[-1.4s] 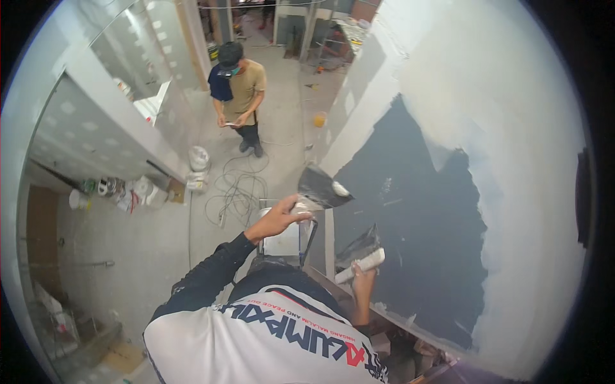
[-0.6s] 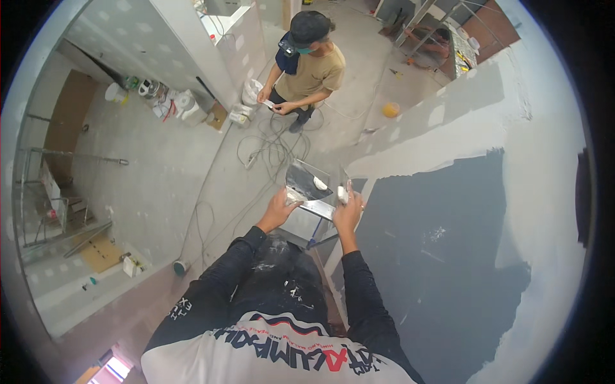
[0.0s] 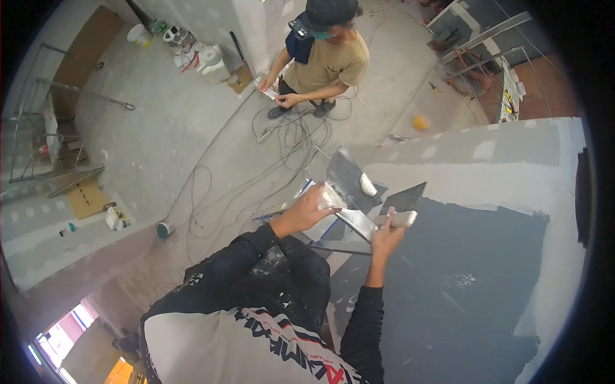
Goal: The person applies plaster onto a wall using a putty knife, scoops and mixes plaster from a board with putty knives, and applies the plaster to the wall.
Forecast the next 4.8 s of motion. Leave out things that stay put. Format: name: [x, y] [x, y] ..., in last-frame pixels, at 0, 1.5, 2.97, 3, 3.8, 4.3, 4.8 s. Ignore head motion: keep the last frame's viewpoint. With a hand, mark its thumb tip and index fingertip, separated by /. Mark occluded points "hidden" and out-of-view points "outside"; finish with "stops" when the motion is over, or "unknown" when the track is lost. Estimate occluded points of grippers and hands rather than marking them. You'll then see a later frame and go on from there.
small putty knife with flared blade: [346, 184] [368, 189] [370, 189] [371, 190] [371, 187] [365, 179] [346, 169]
wide skimming blade with white grip: [401, 208] [448, 221] [458, 220] [460, 221] [454, 218] [434, 210] [423, 205]
left hand: [336, 209]/[333, 190] [357, 212]/[349, 187] [358, 216]/[352, 190] [359, 216]/[353, 190] [357, 211]/[355, 190] [358, 205]/[352, 178] [345, 201]/[336, 173]
right hand: [391, 210]/[392, 213] [431, 215]/[434, 218] [439, 219]/[442, 221] [440, 219]/[443, 222] [438, 214]/[442, 215] [419, 208]/[421, 213] [413, 207]/[421, 207]

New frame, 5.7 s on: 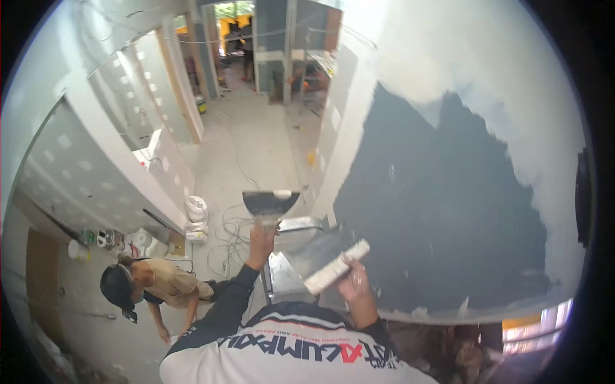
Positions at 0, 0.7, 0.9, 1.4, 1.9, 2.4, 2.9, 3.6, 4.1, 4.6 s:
small putty knife with flared blade: [269, 209] [315, 195] [325, 192] [324, 202] [320, 200] [324, 201] [324, 201] [321, 203] [326, 202] [326, 203]
wide skimming blade with white grip: [327, 258] [378, 247] [437, 288] hidden hidden hidden hidden hidden [569, 225] hidden
left hand: [276, 227]/[272, 221] [310, 220]/[312, 212] [308, 200]/[309, 199] [307, 216]/[309, 204] [303, 212]/[304, 204] [313, 213]/[308, 206] [306, 216]/[310, 201] [304, 211]/[304, 207] stops
right hand: [345, 258]/[339, 249] [401, 264]/[392, 250] [445, 307]/[449, 287] unknown

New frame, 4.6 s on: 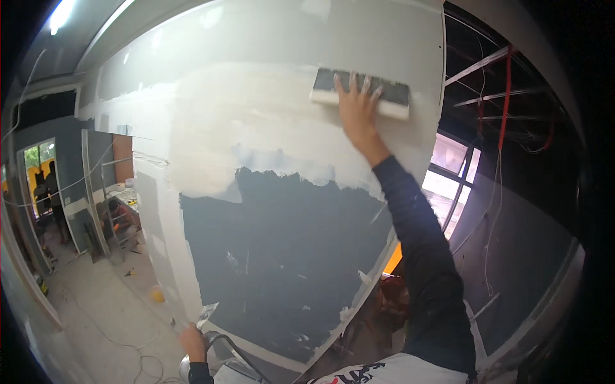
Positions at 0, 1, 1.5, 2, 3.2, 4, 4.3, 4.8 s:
small putty knife with flared blade: [205, 316] [206, 313] [188, 323] [158, 354] [178, 374] [175, 365] [171, 367] [170, 364]
wide skimming blade with white grip: [360, 93] [332, 182] [268, 337] [211, 293] [249, 49] [289, 34] [285, 56] [224, 125]
left hand: [197, 332]/[196, 331] [199, 331]/[195, 329] [186, 336]/[184, 337] [173, 365]/[168, 367] [178, 369]/[181, 374] [182, 368]/[178, 371] stops
right hand: [347, 96]/[340, 75] [314, 188]/[308, 166] [283, 344]/[265, 331] [209, 302]/[196, 291] [230, 54]/[231, 48] [273, 40]/[267, 33] [272, 58]/[263, 45] [232, 128]/[207, 106]

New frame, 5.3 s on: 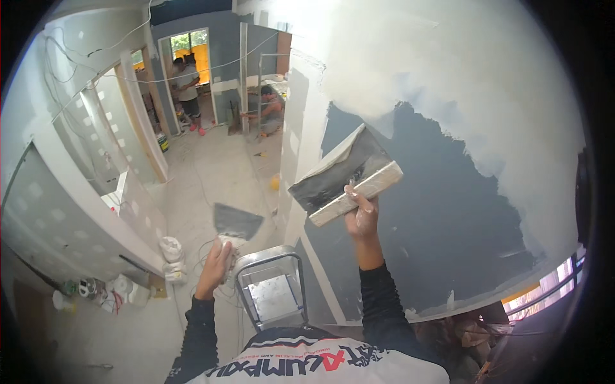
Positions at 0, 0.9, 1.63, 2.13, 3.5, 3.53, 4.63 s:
small putty knife with flared blade: [234, 228] [263, 217] [279, 235] [286, 266] [419, 306] [433, 324] [480, 331]
wide skimming blade with white grip: [346, 176] [315, 235] [311, 237] [296, 223] [289, 173] [295, 164] [328, 26]
left hand: [229, 246]/[232, 247] [256, 237]/[260, 233] [259, 247]/[269, 232] [281, 257]/[285, 251] [267, 171]/[279, 168] [272, 162]/[283, 157] [332, 25]/[321, 17]
right hand: [348, 191]/[361, 169] [312, 242]/[313, 233] [329, 227]/[319, 224] [309, 239]/[314, 227] [400, 311]/[408, 301] [412, 321]/[419, 312] [455, 311]/[453, 313]

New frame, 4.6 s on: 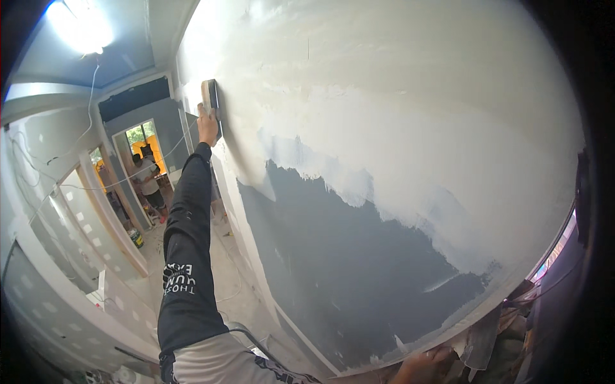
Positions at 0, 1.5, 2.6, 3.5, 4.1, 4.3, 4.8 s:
small putty knife with flared blade: [475, 346] [476, 325] hidden [472, 323] [479, 350] [478, 346] [476, 337]
wide skimming blade with white grip: [211, 110] [198, 149] [231, 124] [220, 195] [215, 143] [216, 143] [240, 152]
left hand: [213, 108]/[203, 103] [199, 145]/[207, 147] [234, 117]/[230, 118] [218, 194]/[223, 195] [216, 137]/[214, 135] [219, 136]/[219, 135] [246, 160]/[239, 153]
right hand: [432, 340]/[435, 341] [446, 330]/[448, 328] [442, 330]/[450, 329] [446, 334]/[453, 331] stops

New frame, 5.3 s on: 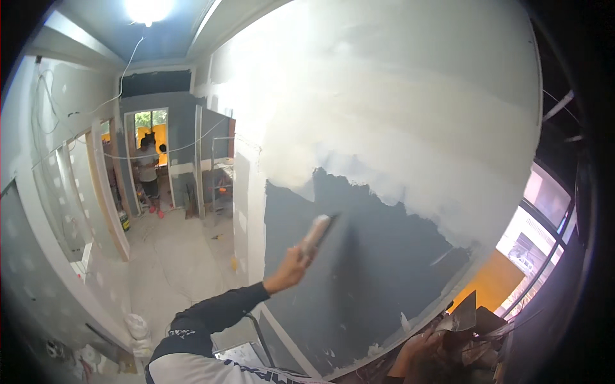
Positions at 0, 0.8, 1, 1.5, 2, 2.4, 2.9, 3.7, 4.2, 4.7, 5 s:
small putty knife with flared blade: [458, 318] [448, 342] [447, 348] [447, 343] [445, 322] [447, 316] [451, 343] [445, 337] [447, 316] [448, 321] [446, 338]
wide skimming blade with white grip: [318, 236] [254, 117] [252, 116] [284, 134] [348, 187] [271, 142] [257, 91] [284, 102] [373, 171] [257, 86] [262, 81]
left hand: [310, 246]/[311, 234] [256, 112]/[253, 111] [257, 110]/[255, 109] [289, 138]/[277, 132] [342, 207]/[336, 184] [274, 143]/[271, 138] [258, 85]/[254, 82] [289, 99]/[282, 94] [361, 186]/[355, 170] [260, 76]/[256, 73] [266, 71]/[262, 69]
right hand: [434, 327]/[442, 324] [410, 335]/[425, 334] [412, 332]/[426, 332] [413, 334]/[424, 334] [418, 328]/[420, 325] [421, 327]/[431, 321] [413, 331]/[422, 330] [407, 336]/[416, 333] [421, 324]/[428, 318] [412, 330]/[422, 328] [409, 334]/[421, 332]

